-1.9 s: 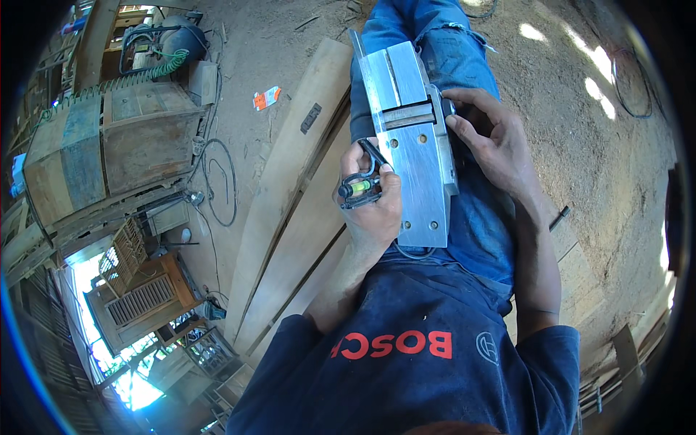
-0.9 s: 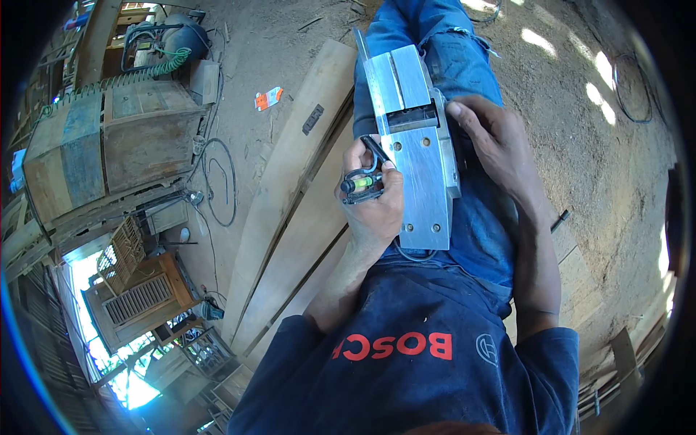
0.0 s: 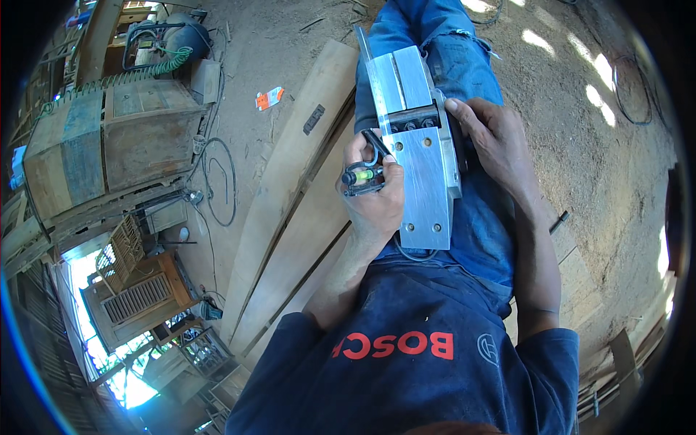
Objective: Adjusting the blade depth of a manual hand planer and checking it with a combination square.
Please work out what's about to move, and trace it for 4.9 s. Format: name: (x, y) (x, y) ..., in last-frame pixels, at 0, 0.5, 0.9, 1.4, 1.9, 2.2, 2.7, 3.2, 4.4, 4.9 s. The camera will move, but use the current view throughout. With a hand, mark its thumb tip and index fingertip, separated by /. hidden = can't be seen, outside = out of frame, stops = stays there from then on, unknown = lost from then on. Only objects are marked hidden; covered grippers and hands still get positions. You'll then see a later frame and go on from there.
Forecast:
combination square: (375, 133) (378, 135) (378, 135) (379, 140) (377, 135) (408, 129) stops
left hand: (389, 163)/(375, 133) (391, 168)/(378, 139) (392, 169)/(378, 140) (392, 176)/(379, 146) (393, 167)/(377, 136) (417, 163)/(403, 131) (416, 168)/(406, 132) (420, 168)/(404, 135) stops
right hand: (451, 110)/(458, 123) (459, 116)/(451, 107) (458, 116)/(452, 107) (454, 120)/(451, 109) (454, 111)/(452, 117) (454, 112)/(452, 119) (453, 122)/(451, 111) (457, 132)/(450, 106) (458, 126)/(450, 105) (456, 120)/(451, 103)

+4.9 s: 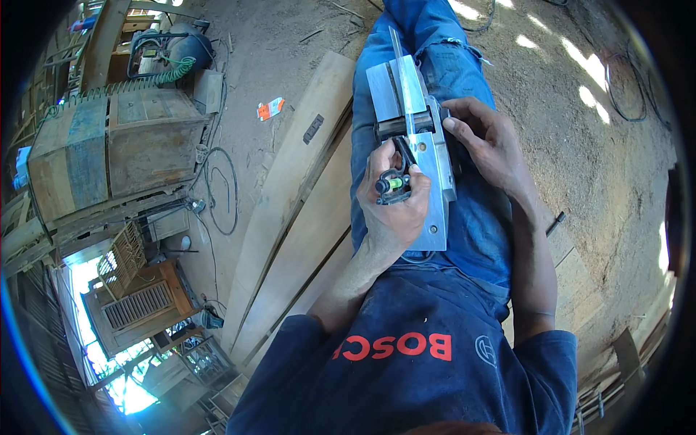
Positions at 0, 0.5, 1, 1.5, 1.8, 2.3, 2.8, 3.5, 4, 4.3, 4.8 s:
electric hand planer: (414, 154) (415, 154) (416, 154) (416, 154) (415, 155) (417, 154) (412, 154) (412, 154) (435, 153) stops
combination square: (406, 139) (407, 138) (407, 138) (406, 134) (406, 141) (408, 140) (415, 145) (485, 179) (380, 93) (378, 85) (375, 84)
left hand: (416, 175)/(399, 142) (417, 172)/(401, 141) (418, 172)/(401, 140) (417, 167)/(401, 136) (417, 175)/(399, 145) (419, 176)/(402, 144) (427, 179)/(410, 148) (415, 201)/(397, 155) (407, 127)/(404, 134) stops
right hand: (449, 126)/(444, 110) (448, 128)/(446, 116) (448, 122)/(447, 121) (445, 113)/(450, 127) (443, 114)/(450, 130) (448, 120)/(444, 120) (459, 116)/(465, 110) (513, 166)/(493, 159) (443, 82)/(431, 73) (428, 82)/(423, 77) (427, 80)/(421, 75)

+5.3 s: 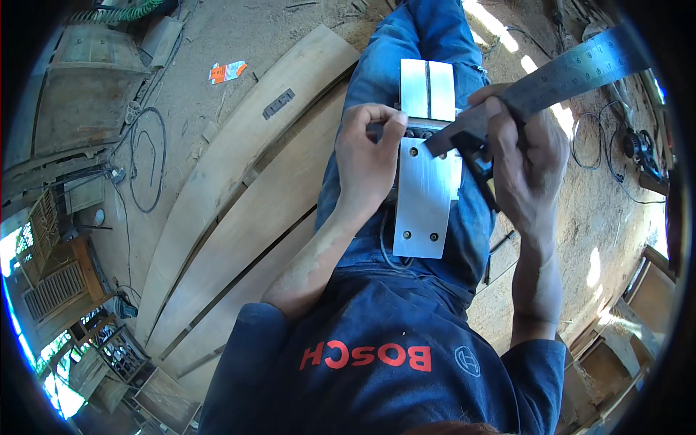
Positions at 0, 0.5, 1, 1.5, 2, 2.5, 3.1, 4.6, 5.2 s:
electric hand planer: (425, 160) (428, 160) (428, 160) (428, 160) (443, 168) (473, 178) (478, 181) (470, 181) (467, 184)
combination square: (500, 113) (297, 146) (244, 141) (262, 149) stops
three-way socket wrench: (493, 249) (493, 249) (490, 251) (524, 238) (568, 210) (555, 200) (528, 211) (514, 209) (502, 213)
left hand: (405, 122)/(394, 118) (284, 154)/(294, 150) (240, 155)/(240, 156) (349, 132)/(344, 126) (412, 132)/(401, 122) (463, 151)/(438, 137) (463, 159)/(445, 143) (454, 163)/(440, 141) (454, 167)/(441, 144)
right hand: (487, 111)/(474, 104) (327, 155)/(341, 121) (482, 261)/(489, 245) (515, 245)/(514, 244) (568, 194)/(560, 188) (547, 196)/(546, 190) (508, 202)/(505, 184) (493, 193)/(491, 187) (482, 206)/(486, 196)

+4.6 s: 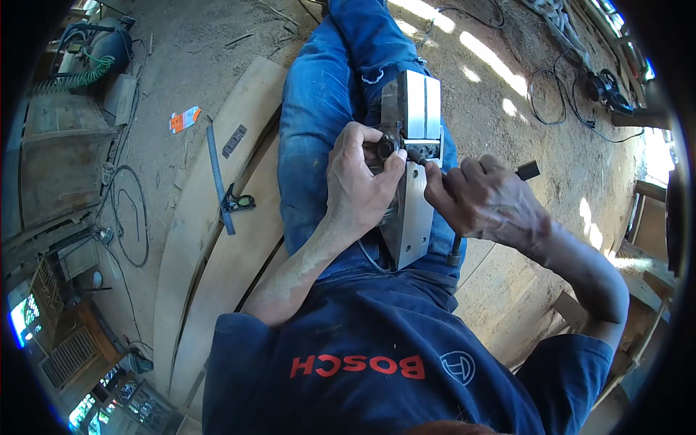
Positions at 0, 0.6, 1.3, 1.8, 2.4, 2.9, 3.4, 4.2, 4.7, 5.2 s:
three-way socket wrench: (468, 185) (454, 192) (478, 177) (467, 181) (478, 181) (475, 174) (472, 169) (471, 167) (467, 167) (464, 172)
left hand: (399, 157)/(380, 140) (400, 161)/(381, 143) (392, 153)/(371, 139) (393, 155)/(370, 140) (392, 152)/(371, 139) stops
right hand: (445, 175)/(439, 170) (435, 191)/(436, 180) (452, 172)/(457, 166) (438, 178)/(445, 174) (456, 181)/(460, 169) (450, 168)/(458, 169) (445, 161)/(454, 165) (442, 162)/(457, 170) (439, 165)/(452, 170) (436, 166)/(451, 171)

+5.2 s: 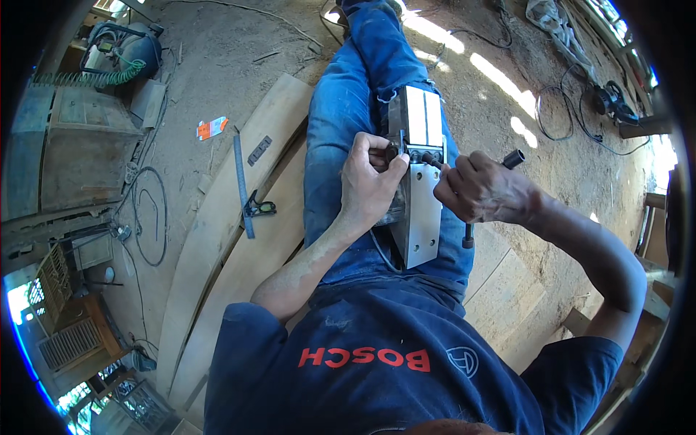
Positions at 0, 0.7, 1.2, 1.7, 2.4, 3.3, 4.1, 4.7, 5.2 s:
electric hand planer: (416, 178) (420, 179) (421, 179) (419, 178) (418, 175) (364, 113) (531, 3) (566, 53) (555, 39)
three-way socket wrench: (471, 183) (471, 181) (477, 186) (463, 184) (464, 175) (486, 285) (478, 280) (458, 306) (463, 316)
left hand: (404, 160)/(387, 148) (404, 163)/(387, 151) (406, 162)/(391, 151) (405, 161)/(388, 147) (406, 163)/(392, 147) (304, 135)/(342, 123) outside (565, 26)/(551, 32) (554, 23)/(540, 24)
right hand: (446, 178)/(459, 182) (444, 173)/(457, 174) (449, 179)/(461, 182) (440, 180)/(447, 179) (445, 176)/(446, 168) (478, 287)/(478, 286) (460, 275)/(474, 277) (448, 300)/(462, 300) (456, 311)/(461, 310)

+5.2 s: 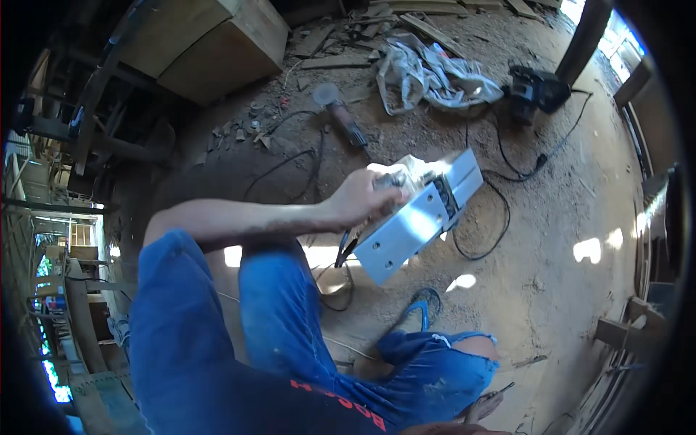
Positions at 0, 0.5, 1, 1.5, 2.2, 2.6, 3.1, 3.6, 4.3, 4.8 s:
electric hand planer: (416, 215) (292, 214) (94, 237) (93, 264) (107, 277) (144, 272) (195, 255) (204, 290) (200, 273) (195, 261)
three-way socket wrench: (496, 395) (526, 248) outside hidden hidden hidden hidden hidden hidden hidden
wooden-handled claw hammer: hidden hidden (107, 86) (107, 86) (101, 86) (92, 146) (325, 60) (352, 44) (359, 46) (352, 36)
left hand: (403, 199)/(394, 201) (252, 215)/(264, 189) (80, 263)/(101, 250) (82, 292)/(95, 293) (93, 317)/(109, 312) (131, 308)/(141, 303) (170, 290)/(180, 279) (181, 304)/(200, 306) (187, 292)/(176, 290) (185, 278)/(173, 274)
right hand: (488, 395)/(494, 391) (527, 245)/(521, 230) outside (169, 5)/(175, 1) (103, 71)/(112, 76) (90, 146)/(105, 142) (347, 66)/(342, 64) (361, 51)/(371, 49) (366, 53)/(379, 52) (360, 48)/(373, 50)

